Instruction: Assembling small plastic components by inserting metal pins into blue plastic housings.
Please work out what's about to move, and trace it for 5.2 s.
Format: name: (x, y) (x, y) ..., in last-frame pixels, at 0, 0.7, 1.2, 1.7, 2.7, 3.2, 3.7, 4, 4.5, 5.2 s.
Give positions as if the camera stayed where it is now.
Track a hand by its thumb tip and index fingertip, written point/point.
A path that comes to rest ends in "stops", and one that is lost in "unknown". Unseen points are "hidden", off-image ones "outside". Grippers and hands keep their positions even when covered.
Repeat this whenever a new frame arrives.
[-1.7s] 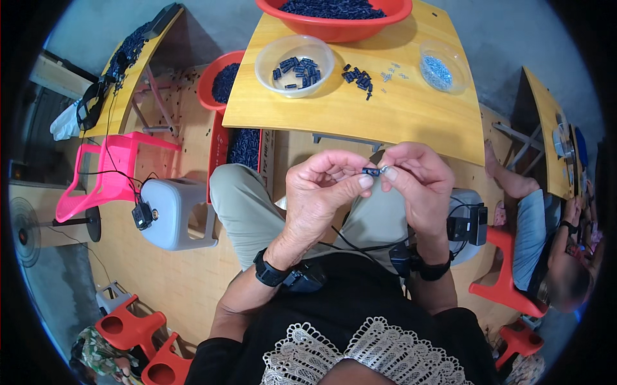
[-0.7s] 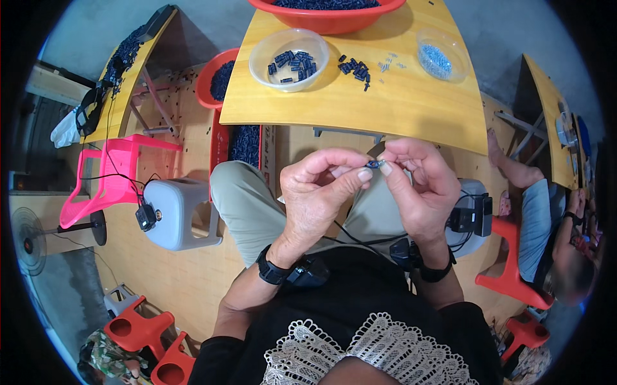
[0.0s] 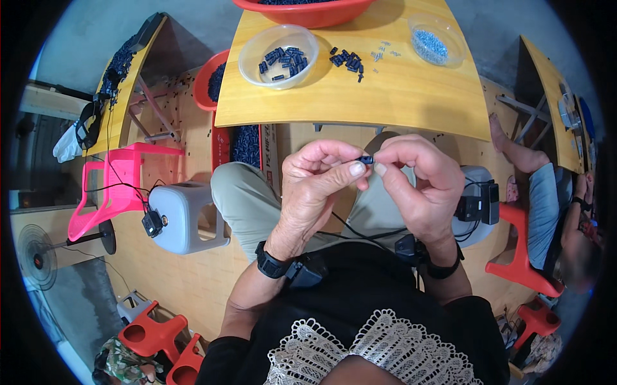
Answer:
dark blue plastic housing: (365, 160) (363, 167) (352, 152) (323, 132) (310, 124) (323, 134) (335, 151) (337, 156) (343, 160) (343, 164)
dark blue plastic insert: hidden hidden hidden hidden hidden (366, 83) (357, 147) (360, 151) (365, 155) (358, 162)
left hand: (358, 167)/(357, 153) (359, 174)/(356, 156) (352, 162)/(352, 149) (320, 140)/(319, 131) (303, 130)/(306, 121) (317, 141)/(317, 129) (331, 163)/(325, 144) (333, 167)/(328, 149) (338, 171)/(333, 152) (340, 175)/(333, 156)
right hand: (387, 164)/(387, 155) (377, 170)/(378, 157) (364, 151)/(362, 146) (372, 81)/(372, 82) (375, 58)/(377, 61) (370, 84)/(370, 84) (367, 151)/(362, 136) (370, 155)/(367, 141) (372, 159)/(368, 144) (366, 170)/(368, 156)

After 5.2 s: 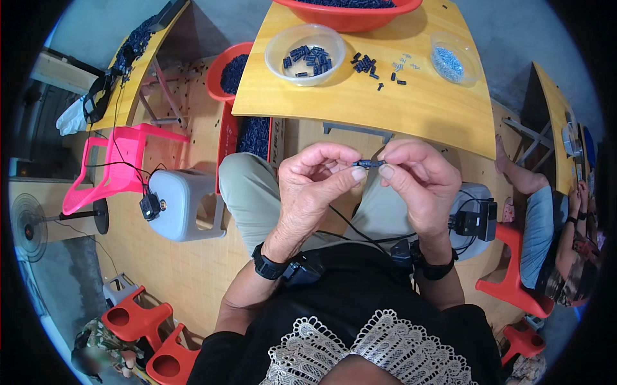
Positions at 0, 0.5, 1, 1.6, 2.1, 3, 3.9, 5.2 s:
dark blue plastic housing: (363, 164) (364, 166) (364, 168) (369, 173) (370, 173) (375, 180) (372, 174) (357, 155)
dark blue plastic insert: (378, 164) (377, 166) (378, 167) (379, 171) (378, 172) (382, 181) (376, 186) hidden
left hand: (360, 174)/(354, 155) (359, 175)/(354, 157) (361, 176)/(356, 159) (365, 183)/(360, 167) (367, 181)/(364, 167) (366, 186)/(364, 181) (365, 180)/(363, 160) (349, 159)/(347, 141)
right hand: (384, 172)/(389, 158) (385, 175)/(390, 164) (385, 176)/(390, 164) (389, 176)/(392, 168) (387, 177)/(389, 173) (384, 187)/(380, 173) (375, 193)/(379, 159) (359, 179)/(365, 149)

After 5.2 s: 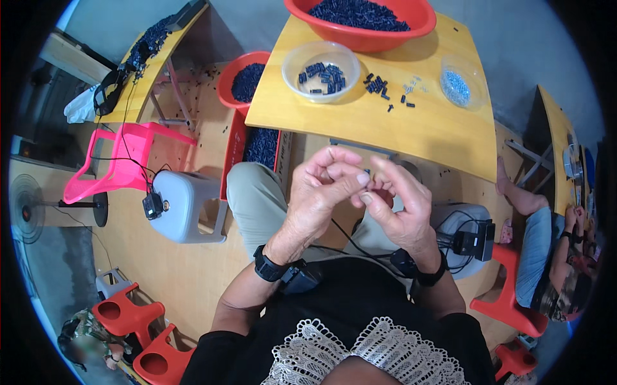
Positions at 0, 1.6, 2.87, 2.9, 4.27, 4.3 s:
dark blue plastic housing: hidden (378, 117) (367, 158) (367, 157) (377, 172) (378, 173)
left hand: (359, 176)/(357, 159) (361, 129)/(362, 127) (361, 158)/(366, 153) (361, 159)/(366, 153) (373, 181)/(368, 166) (374, 182)/(368, 167)
right hand: (366, 196)/(374, 167) (384, 122)/(387, 120) (424, 79)/(423, 79) (423, 78)/(423, 79) (401, 167)/(395, 154) (401, 168)/(395, 155)

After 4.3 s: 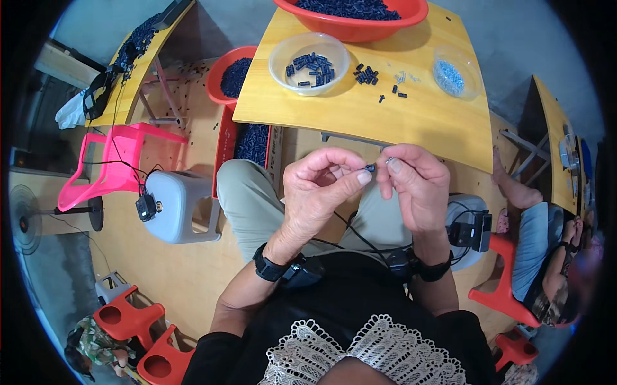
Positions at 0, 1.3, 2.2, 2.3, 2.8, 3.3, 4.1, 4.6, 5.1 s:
dark blue plastic housing: (369, 168) (368, 173) (372, 173) (372, 174) (373, 177) (375, 181) (358, 172) (347, 158) (341, 154)
small metal spring pin: (389, 161) (390, 163) (383, 171) (383, 173) hidden hidden hidden hidden hidden
left hand: (365, 178)/(359, 162) (365, 182)/(363, 165) (369, 184)/(363, 167) (368, 182)/(363, 167) (369, 185)/(365, 172) (369, 191)/(367, 176) (355, 179)/(350, 167) (343, 166)/(341, 154) (340, 162)/(338, 150)
right hand: (393, 163)/(387, 150) (399, 164)/(390, 152) (389, 174)/(385, 162) (388, 175)/(384, 163) (385, 180)/(386, 170) (388, 181)/(381, 170) (405, 140)/(401, 134) (403, 104)/(401, 101) (386, 77)/(383, 75)

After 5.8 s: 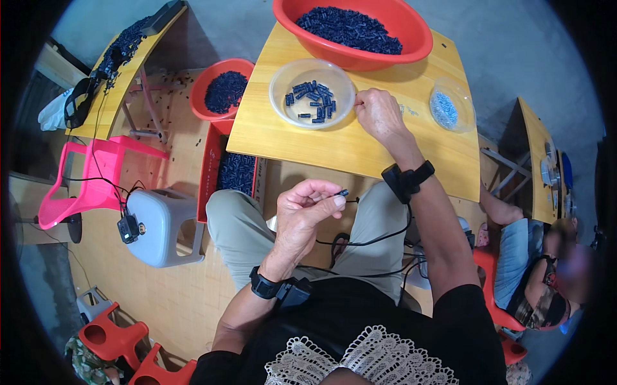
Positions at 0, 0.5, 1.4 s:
dark blue plastic housing: (341, 194) (339, 193) (351, 219)
dark blue plastic insert: hidden (365, 153) (364, 229)
right hand: (363, 106)/(358, 106) (375, 155)/(370, 148) (373, 234)/(369, 222)

